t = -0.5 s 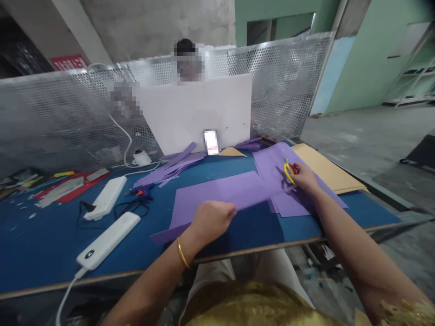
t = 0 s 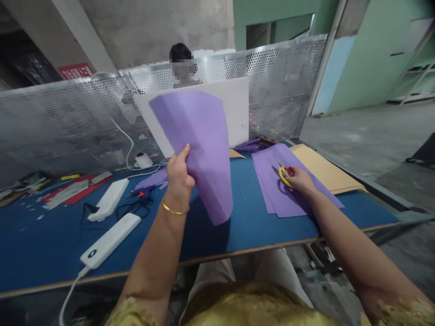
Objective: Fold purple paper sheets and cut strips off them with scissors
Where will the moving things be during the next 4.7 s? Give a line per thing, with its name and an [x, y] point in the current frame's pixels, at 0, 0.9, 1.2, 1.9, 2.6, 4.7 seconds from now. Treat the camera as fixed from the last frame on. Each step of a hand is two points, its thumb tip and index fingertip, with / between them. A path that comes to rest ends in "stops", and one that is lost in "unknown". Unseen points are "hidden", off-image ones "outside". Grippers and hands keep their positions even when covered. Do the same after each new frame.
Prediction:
purple paper sheet: [200, 149] [202, 200] [202, 201] [212, 205] [215, 207] [215, 211]
scissors with red and yellow handles: [284, 173] [283, 169] [252, 195] [275, 202] [304, 274] [277, 266]
left hand: [190, 145]/[189, 144] [197, 212]/[195, 208] [205, 220]/[202, 212] [221, 225]/[220, 217] [242, 243]/[244, 247] [238, 243]/[240, 248]
right hand: [281, 176]/[285, 172] [273, 174]/[278, 165] [244, 203]/[247, 195] [261, 206]/[269, 197] [300, 286]/[289, 279] [268, 277]/[274, 281]

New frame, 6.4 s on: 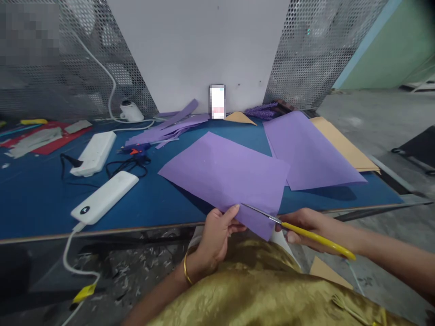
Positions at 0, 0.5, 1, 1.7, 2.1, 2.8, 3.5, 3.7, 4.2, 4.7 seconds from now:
scissors with red and yellow handles: [290, 227] [284, 227] [280, 225] [280, 223] [272, 221] [267, 220] [270, 222] [269, 222] [264, 220] [258, 218]
left hand: [242, 206]/[241, 209] [244, 209]/[244, 213] [248, 212]/[249, 220] [234, 205]/[236, 211] [236, 207]/[238, 212] [240, 211]/[242, 216] [230, 206]/[230, 210] [233, 209]/[232, 212] [233, 210]/[232, 214] [234, 212]/[234, 217]
right hand: [282, 242]/[290, 242] [273, 241]/[290, 242] [271, 238]/[282, 242] [271, 234]/[291, 237] [262, 232]/[280, 235] [256, 233]/[274, 234] [263, 238]/[281, 235] [260, 237]/[276, 235] [254, 233]/[273, 231] [248, 230]/[266, 227]

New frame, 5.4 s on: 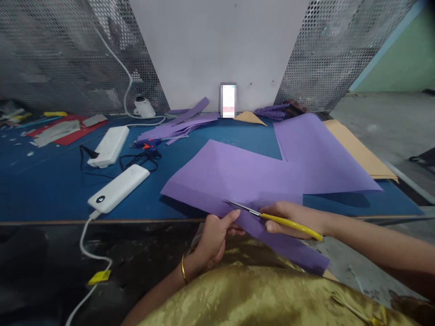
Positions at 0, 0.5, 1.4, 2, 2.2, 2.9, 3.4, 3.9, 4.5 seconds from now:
scissors with red and yellow handles: [268, 217] [274, 219] [267, 220] [265, 219] [265, 220] [260, 218] [254, 216] [255, 217] [249, 215]
left hand: [244, 210]/[242, 214] [230, 206]/[226, 204] [235, 210]/[232, 215] [228, 205]/[227, 206] [220, 201]/[216, 198] [222, 203]/[220, 205] [223, 204]/[219, 207] [212, 200]/[208, 197] [211, 200]/[209, 198]
right hand: [260, 229]/[274, 230] [266, 235]/[281, 232] [259, 235]/[272, 231] [255, 233]/[270, 231] [256, 236]/[272, 230] [250, 234]/[265, 228] [242, 227]/[259, 224] [245, 231]/[260, 226] [237, 227]/[254, 226]

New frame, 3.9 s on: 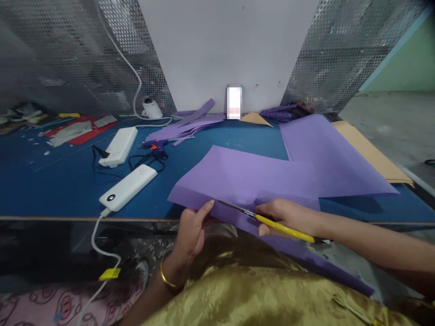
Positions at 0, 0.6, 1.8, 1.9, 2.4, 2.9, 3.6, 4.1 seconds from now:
scissors with red and yellow handles: [262, 219] [256, 217] [245, 212] [243, 211] [242, 209] [241, 208] [241, 205] [240, 204]
left hand: [219, 201]/[214, 197] [218, 201]/[215, 198] [206, 194]/[206, 196] [207, 195]/[206, 198] [209, 195]/[209, 196] [208, 192]/[208, 197] [202, 187]/[199, 191] [197, 184]/[195, 188]
right hand: [252, 233]/[267, 229] [244, 228]/[261, 228] [234, 223]/[247, 220] [232, 222]/[245, 219] [232, 222]/[244, 218] [232, 220]/[245, 218] [227, 221]/[242, 214] [224, 220]/[242, 215]

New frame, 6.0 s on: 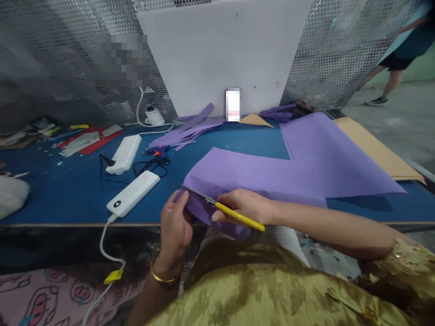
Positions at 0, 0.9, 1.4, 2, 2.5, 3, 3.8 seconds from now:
purple paper sheet: [247, 177] [257, 188] stops
scissors with red and yellow handles: [222, 208] [260, 173] [288, 175] [288, 175] [288, 175] [287, 173] [299, 147]
purple paper strip: hidden [212, 213] [241, 184] [261, 163] [227, 139] [198, 118] hidden
left hand: [191, 190]/[188, 189] [194, 188]/[196, 188] [225, 141]/[224, 141] [251, 150]/[245, 153] unknown
right hand: [207, 219]/[225, 218] [257, 177]/[263, 169] [255, 191]/[245, 184] [265, 169]/[262, 181] [280, 153]/[281, 152] [275, 171]/[278, 167] [298, 159]/[301, 150]

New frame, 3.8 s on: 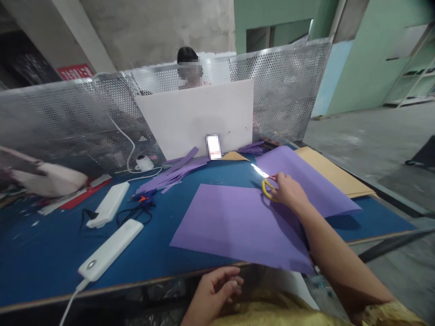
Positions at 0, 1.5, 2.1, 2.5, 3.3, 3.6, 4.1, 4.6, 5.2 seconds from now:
purple paper sheet: [237, 221] [201, 133] [221, 212] [221, 211] [222, 210] [223, 211] [221, 210] [221, 211] [226, 211]
scissors with red and yellow handles: [267, 181] [284, 190] stops
left hand: [239, 281]/[242, 275] [204, 176]/[213, 176] [215, 238]/[224, 230] [204, 247]/[210, 242] [186, 236]/[180, 248] [186, 235]/[180, 243] [185, 236]/[178, 246] [182, 238]/[175, 249] [179, 240]/[172, 251]
right hand: [273, 189]/[274, 181] [255, 224]/[253, 204] [261, 230]/[252, 225] [274, 225]/[267, 225] [273, 213]/[278, 214] [273, 212]/[279, 215] [272, 212]/[280, 215] [275, 211]/[287, 218] [275, 210]/[288, 219]

